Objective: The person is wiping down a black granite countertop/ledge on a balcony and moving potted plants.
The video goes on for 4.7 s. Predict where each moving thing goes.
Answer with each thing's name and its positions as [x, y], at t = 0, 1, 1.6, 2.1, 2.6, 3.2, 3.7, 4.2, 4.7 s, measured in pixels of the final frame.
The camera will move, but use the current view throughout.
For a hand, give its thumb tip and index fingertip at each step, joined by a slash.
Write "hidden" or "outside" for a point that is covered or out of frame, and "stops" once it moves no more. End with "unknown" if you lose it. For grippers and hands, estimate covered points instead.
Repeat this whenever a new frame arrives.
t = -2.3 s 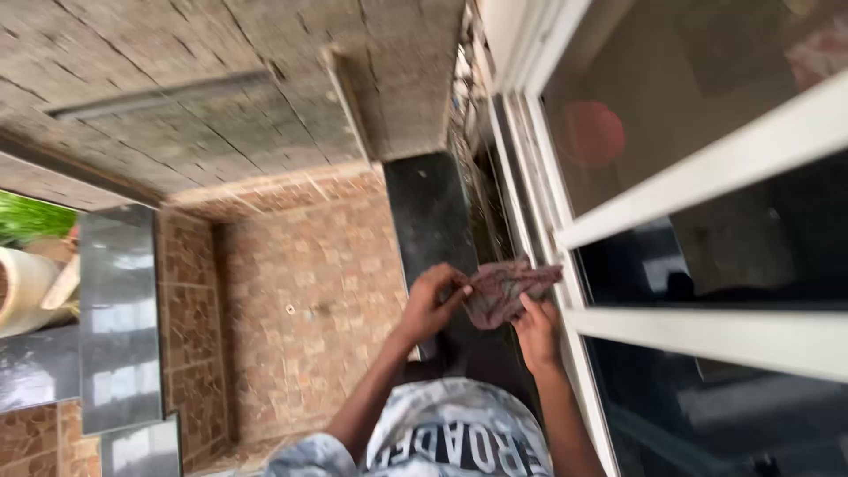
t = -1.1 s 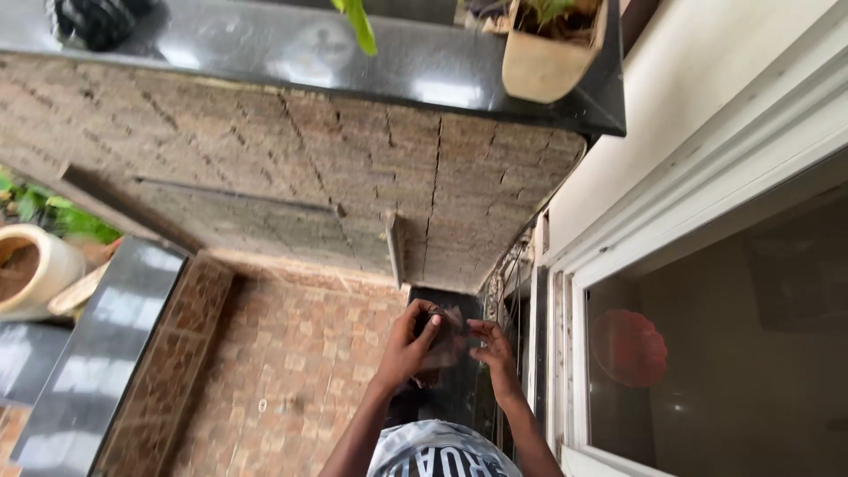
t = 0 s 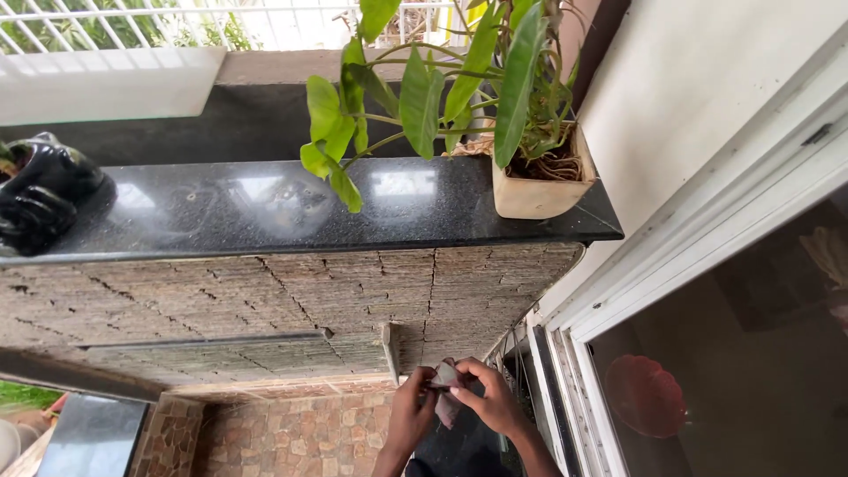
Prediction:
mauve cleaning cloth: [447, 387] [606, 270] [556, 216] [553, 222] [566, 227] [545, 216] [559, 206] [582, 199] [539, 220]
leafy green plant in square beige pot: [541, 170] [541, 170] [541, 170] [541, 170] [541, 170] [509, 170] [512, 176] [505, 175] [505, 170]
left hand: [435, 392]/[435, 374] [524, 266]/[503, 233] [514, 276]/[495, 249] [499, 272]/[485, 230] [528, 259]/[512, 220] [548, 227]/[518, 178] [513, 210]/[505, 184] [517, 220]/[498, 188] [511, 193]/[499, 167]
right hand: [453, 391]/[453, 382] [624, 272]/[635, 254] [565, 219]/[556, 209] [569, 215]/[564, 214] [592, 219]/[582, 214] [547, 222]/[557, 208] [536, 212]/[546, 204] [589, 191]/[593, 186] [502, 246]/[509, 224]

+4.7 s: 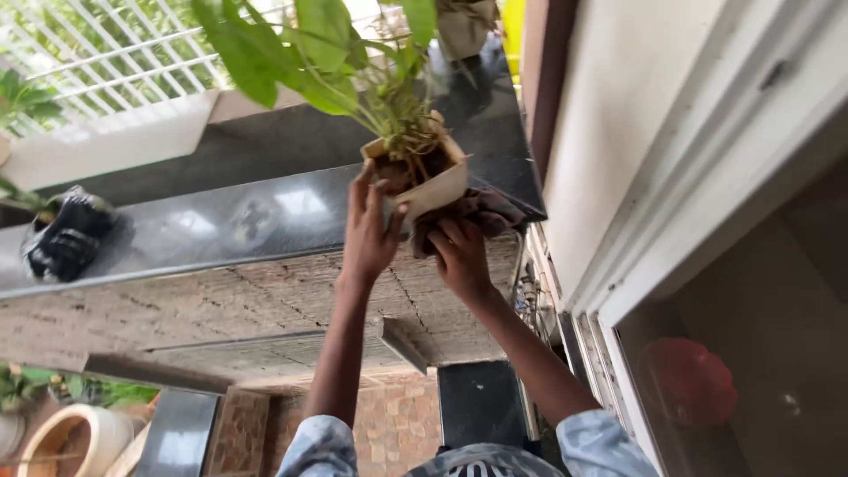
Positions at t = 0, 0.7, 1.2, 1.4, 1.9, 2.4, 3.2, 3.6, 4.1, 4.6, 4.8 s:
mauve cleaning cloth: [470, 215] [493, 159] [453, 204] [455, 158] [444, 230] [516, 309] [593, 341] [582, 253] [403, 252] [428, 189] [360, 226]
leafy green plant in square beige pot: [416, 172] [407, 184] [394, 190] [394, 189] [401, 192] [364, 189] [171, 223] [165, 228] stops
left hand: [405, 198]/[390, 175] [369, 202]/[363, 168] [390, 216]/[351, 175] [392, 216]/[354, 179] [398, 218]/[356, 182] [381, 214]/[327, 195] [199, 227]/[146, 244] [228, 229]/[180, 223] [279, 224]/[254, 209] [279, 222]/[257, 208] [280, 221]/[264, 209]
right hand: [440, 245]/[436, 223] [500, 159]/[505, 153] [432, 209]/[435, 197] [446, 171]/[450, 155] [435, 241]/[435, 232] [523, 298]/[528, 279] [612, 336]/[618, 318] [602, 236]/[595, 216] [341, 301]/[368, 254] [372, 189]/[414, 161] [309, 255]/[331, 211]

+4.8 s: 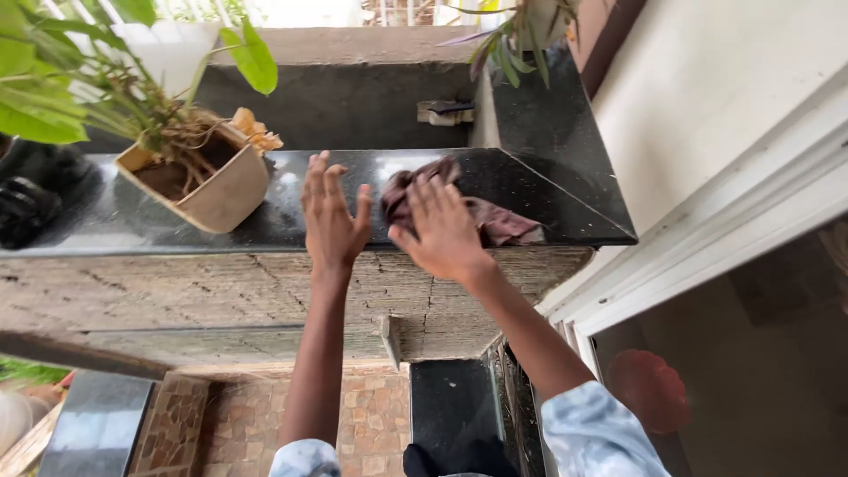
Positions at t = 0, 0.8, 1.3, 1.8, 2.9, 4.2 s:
mauve cleaning cloth: [450, 207] [462, 168] [572, 150] [589, 207] [569, 82] [557, 85]
right hand: [390, 231]/[413, 183] [407, 191]/[424, 150] [532, 158]/[558, 130] [557, 237]/[579, 195] [552, 92]/[587, 70] [528, 80]/[521, 78]

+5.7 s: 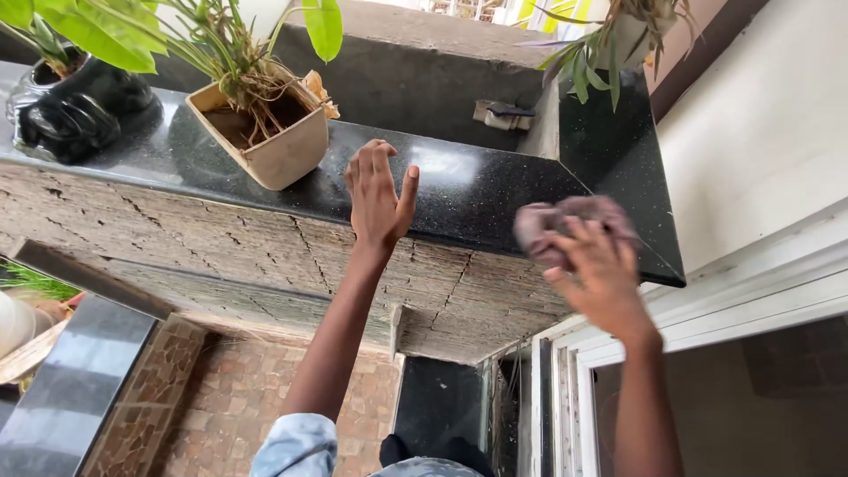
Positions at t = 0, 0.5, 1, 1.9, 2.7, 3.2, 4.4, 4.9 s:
mauve cleaning cloth: [572, 228] [504, 224] [654, 237] [668, 256] [519, 245] [552, 240] [468, 176] [535, 156]
left hand: [412, 168]/[393, 154] [418, 161]/[393, 155] [420, 166]/[395, 160] [418, 171]/[400, 161] [416, 167]/[394, 154] [410, 159]/[390, 158] [390, 161]/[378, 156] [395, 164]/[382, 156]
right hand: [549, 270]/[549, 234] [446, 225]/[467, 200] [654, 251]/[651, 238] [657, 272]/[656, 260] [504, 252]/[497, 242] [527, 256]/[529, 242] [433, 203]/[419, 168] [503, 171]/[500, 142]

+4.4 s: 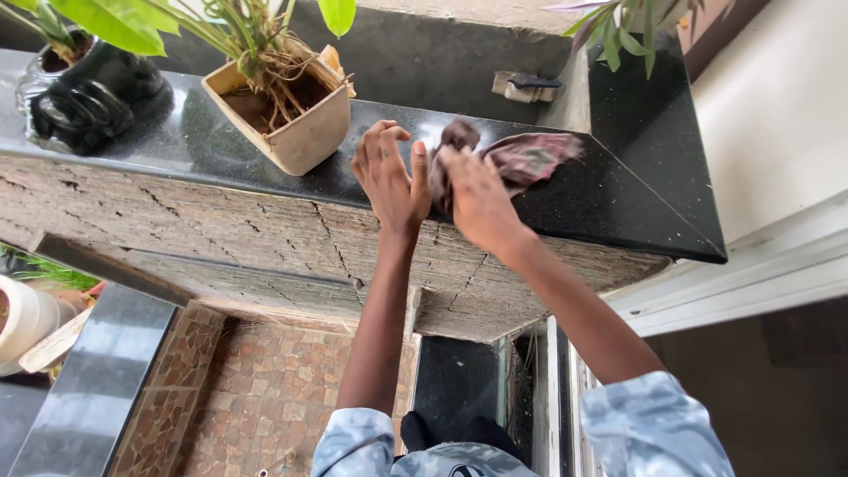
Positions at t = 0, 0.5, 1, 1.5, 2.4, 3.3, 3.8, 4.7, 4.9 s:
mauve cleaning cloth: [497, 159] [566, 138] [477, 175] [460, 153] [444, 126] [401, 154] [451, 165] [550, 182] [551, 189]
left hand: [420, 143]/[406, 137] [426, 146]/[411, 138] [413, 174]/[398, 135] [426, 191]/[395, 138] [449, 183]/[409, 139] [364, 389]/[342, 375] [387, 368]/[368, 354] [412, 252]/[387, 209] [407, 237]/[386, 199]
right hand: [459, 187]/[446, 150] [532, 154]/[529, 123] [463, 209]/[443, 181] [446, 202]/[429, 164] [417, 174]/[401, 139] [419, 185]/[369, 174] [460, 203]/[431, 184] [538, 217]/[527, 195] [535, 228]/[522, 202]

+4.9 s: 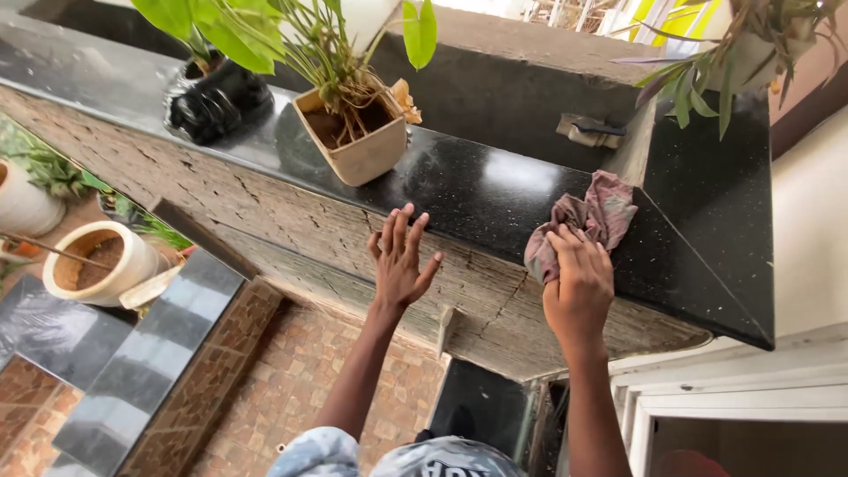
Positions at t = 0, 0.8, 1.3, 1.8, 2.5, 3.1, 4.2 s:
mauve cleaning cloth: [583, 225] [703, 235] [644, 214] [614, 192] [727, 217] [596, 194] hidden
left hand: [438, 254]/[422, 216] [429, 245]/[415, 218] [430, 241]/[416, 217] [429, 240]/[415, 214] [428, 238]/[411, 212] [424, 236]/[416, 213] [409, 198]/[395, 182]
right hand: [562, 262]/[552, 234] [775, 226]/[784, 227] [669, 230]/[682, 189] [602, 227]/[609, 199] [701, 239]/[733, 228] [571, 227]/[586, 202] unknown

